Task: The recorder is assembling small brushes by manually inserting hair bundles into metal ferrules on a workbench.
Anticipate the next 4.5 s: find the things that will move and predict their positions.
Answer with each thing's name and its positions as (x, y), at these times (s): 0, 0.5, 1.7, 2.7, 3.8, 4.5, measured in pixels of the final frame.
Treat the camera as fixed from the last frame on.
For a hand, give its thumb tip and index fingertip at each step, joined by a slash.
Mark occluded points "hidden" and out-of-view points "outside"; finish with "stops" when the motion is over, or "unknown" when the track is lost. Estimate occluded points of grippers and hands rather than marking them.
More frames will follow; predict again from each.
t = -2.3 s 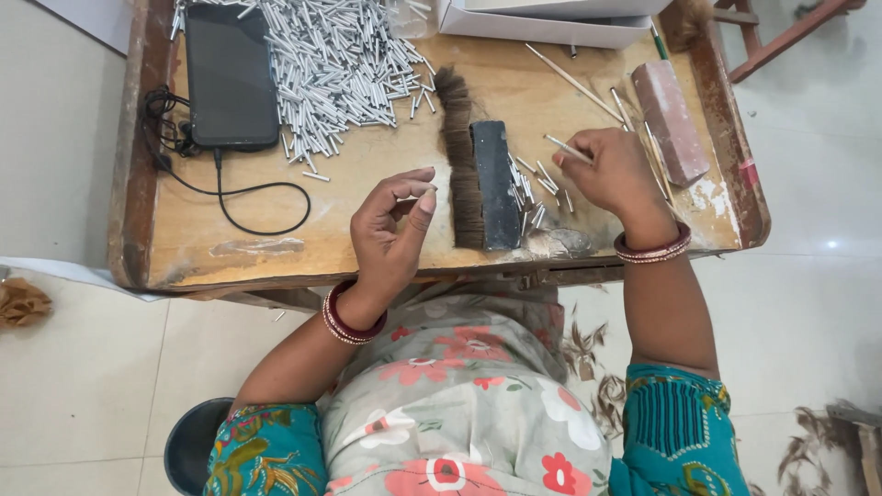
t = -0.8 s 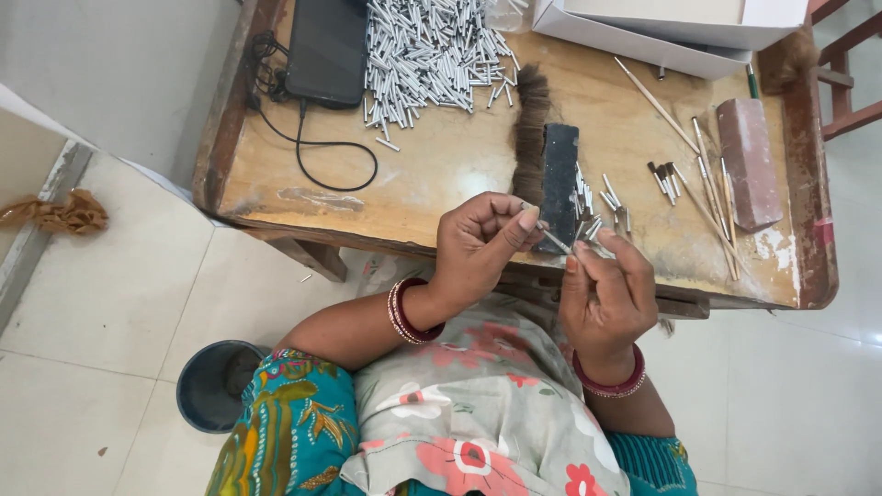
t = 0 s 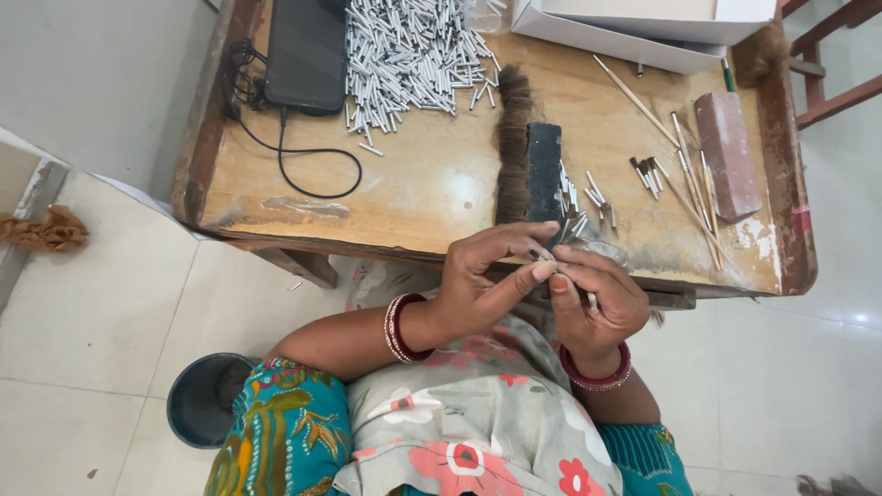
thin pushing stick: (584, 289) (589, 308) (627, 155) (554, 247) (595, 309) (624, 176)
metal ferrule with bristles: hidden hidden hidden (525, 221) (559, 264) hidden
left hand: (542, 266)/(544, 257) (541, 269)/(550, 244) (511, 193)/(512, 176) (523, 228)/(524, 230) (553, 279)/(562, 278) (512, 190)/(513, 167)
right hand: (553, 274)/(562, 263) (558, 282)/(565, 275) (607, 170)/(618, 164) (553, 248)/(568, 237) (558, 286)/(567, 273) (611, 185)/(621, 177)

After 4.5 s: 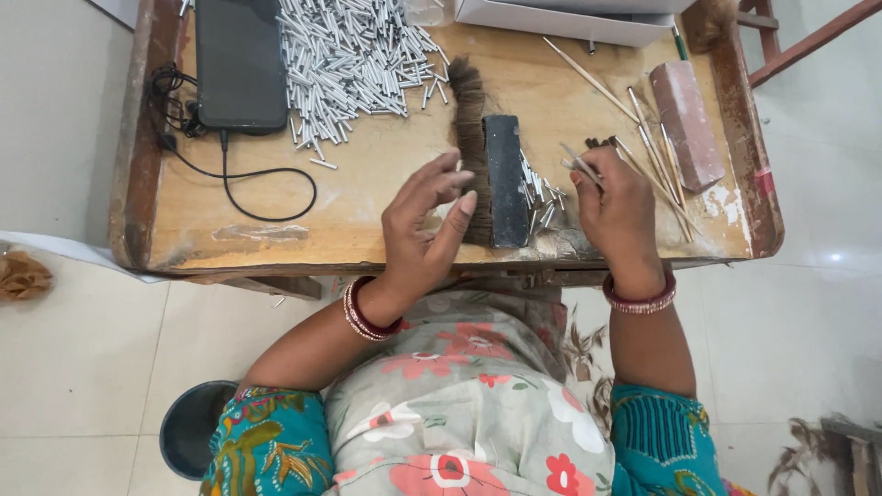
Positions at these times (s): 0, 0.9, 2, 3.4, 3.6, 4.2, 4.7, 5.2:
thin pushing stick: (582, 164) (513, 238) (564, 293) (547, 269) (523, 244) (516, 244) (553, 292) (558, 299)
metal ferrule with bristles: hidden (481, 219) (506, 268) (576, 171) stops
metal ferrule with bristles: hidden hidden hidden (518, 235) (480, 213) (486, 225) (504, 271) (507, 275)
left hand: (465, 193)/(463, 171) (485, 224)/(490, 219) (488, 252)/(499, 252) (517, 243)/(518, 233) (478, 218)/(486, 211) (492, 228)/(493, 230) (492, 265)/(501, 262) (494, 264)/(504, 263)
right hand: (569, 174)/(578, 165) (523, 244)/(528, 234) (524, 281)/(531, 266) (519, 246)/(548, 222) (529, 250)/(530, 231) (515, 246)/(524, 240) (524, 280)/(532, 269) (525, 285)/(534, 272)

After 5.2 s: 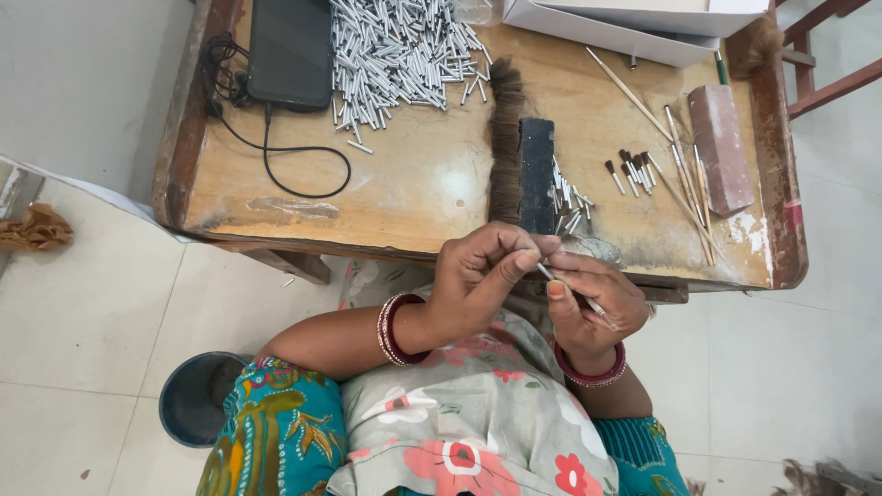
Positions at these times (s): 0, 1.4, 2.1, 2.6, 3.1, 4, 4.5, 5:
thin pushing stick: (584, 299) hidden (546, 241) (567, 265) (578, 294) (627, 199) (591, 218) (550, 241)
metal ferrule with bristles: (542, 267) (614, 175) (614, 175) (614, 175) (614, 175) hidden hidden hidden
metal ferrule with bristles: hidden (572, 216) (523, 217) (517, 222) (538, 265) hidden hidden hidden
metal ferrule with bristles: hidden hidden hidden hidden hidden hidden (577, 222) (520, 214)
left hand: (526, 258)/(534, 259) (529, 221)/(531, 209) (519, 220)/(520, 219) (511, 223)/(517, 218) (519, 251)/(525, 255) (492, 195)/(493, 172) (533, 220)/(535, 207) (512, 215)/(517, 211)
right hand: (553, 282)/(561, 271) (573, 218)/(609, 192) (554, 248)/(562, 239) (543, 262)/(563, 246) (546, 279)/(556, 270) (622, 195)/(632, 188) (587, 214)/(632, 197) (557, 248)/(566, 239)

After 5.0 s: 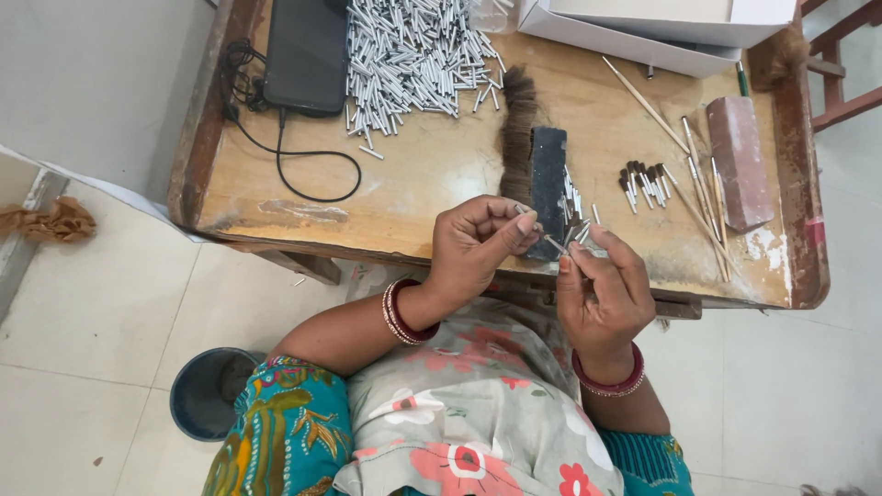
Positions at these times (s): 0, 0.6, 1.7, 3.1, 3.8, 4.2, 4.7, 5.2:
thin pushing stick: (560, 247) (582, 270) (597, 317) (587, 240) (551, 251) (585, 297) (581, 304) (606, 311)
metal ferrule with bristles: (531, 219) (519, 220) (559, 267) hidden hidden hidden hidden hidden
metal ferrule with bristles: hidden hidden hidden (536, 230) (530, 229) (547, 258) (548, 279) (566, 260)
left hand: (522, 220)/(527, 216) (531, 237)/(535, 235) (555, 279)/(559, 271) (528, 232)/(534, 232) (528, 232)/(530, 232) (543, 271)/(546, 260) (528, 258)/(539, 260) (559, 275)/(561, 265)
right hand: (567, 254)/(576, 246) (553, 259)/(575, 247) (558, 292)/(566, 283) (542, 275)/(596, 219) (549, 250)/(558, 254) (554, 277)/(563, 268) (558, 290)/(568, 287) (564, 281)/(574, 277)

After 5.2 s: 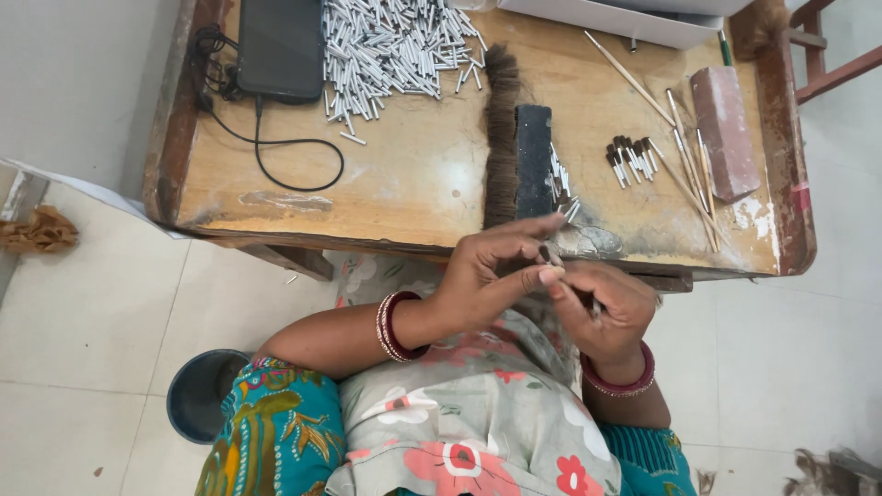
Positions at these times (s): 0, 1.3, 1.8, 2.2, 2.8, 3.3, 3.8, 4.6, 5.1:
thin pushing stick: (593, 306) hidden (568, 229) (552, 234) (588, 291) (587, 323) (612, 182) (572, 210) (542, 231)
metal ferrule with bristles: hidden (563, 197) (529, 186) (532, 211) (550, 262) (547, 256) (589, 169) hidden hidden
metal ferrule with bristles: hidden hidden hidden hidden hidden hidden hidden (538, 210) (505, 199)
left hand: (545, 272)/(546, 261) (561, 208)/(561, 193) (524, 191)/(528, 187) (531, 214)/(530, 218) (532, 259)/(541, 252) (545, 276)/(546, 270) (483, 187)/(471, 162) (524, 219)/(526, 209) (497, 198)/(500, 194)
right hand: (550, 277)/(560, 273) (561, 200)/(600, 179) (569, 231)/(582, 226) (556, 236)/(567, 231) (555, 273)/(564, 261) (550, 281)/(561, 279) (605, 180)/(613, 172) (533, 225)/(565, 203) (559, 242)/(566, 232)

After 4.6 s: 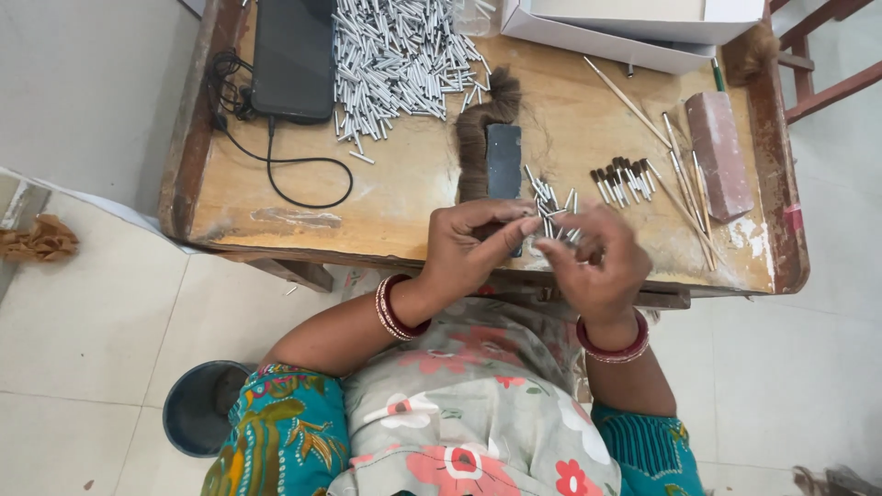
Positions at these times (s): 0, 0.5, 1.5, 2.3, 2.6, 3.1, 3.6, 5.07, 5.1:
thin pushing stick: (573, 218) (544, 239) (597, 319) (624, 194) (572, 180) (573, 274) (547, 246) (577, 314) (582, 308)
metal ferrule with bristles: (540, 218) (508, 207) (543, 275) hidden hidden hidden hidden hidden hidden
metal ferrule with bristles: hidden hidden hidden hidden hidden (556, 234) (514, 214) (545, 259) (548, 262)
left hand: (526, 227)/(528, 217) (499, 206)/(503, 202) (525, 261)/(530, 262) (498, 206)/(489, 178) (491, 202)/(487, 188) (543, 241)/(545, 230) (509, 218)/(514, 216) (543, 279)/(537, 280) (544, 280)/(537, 281)
right hand: (535, 232)/(567, 212) (560, 250)/(568, 240) (549, 283)/(558, 276) (614, 201)/(618, 194) (574, 193)/(582, 188) (550, 241)/(587, 231) (561, 257)/(568, 243) (542, 292)/(548, 284) (542, 291)/(547, 282)

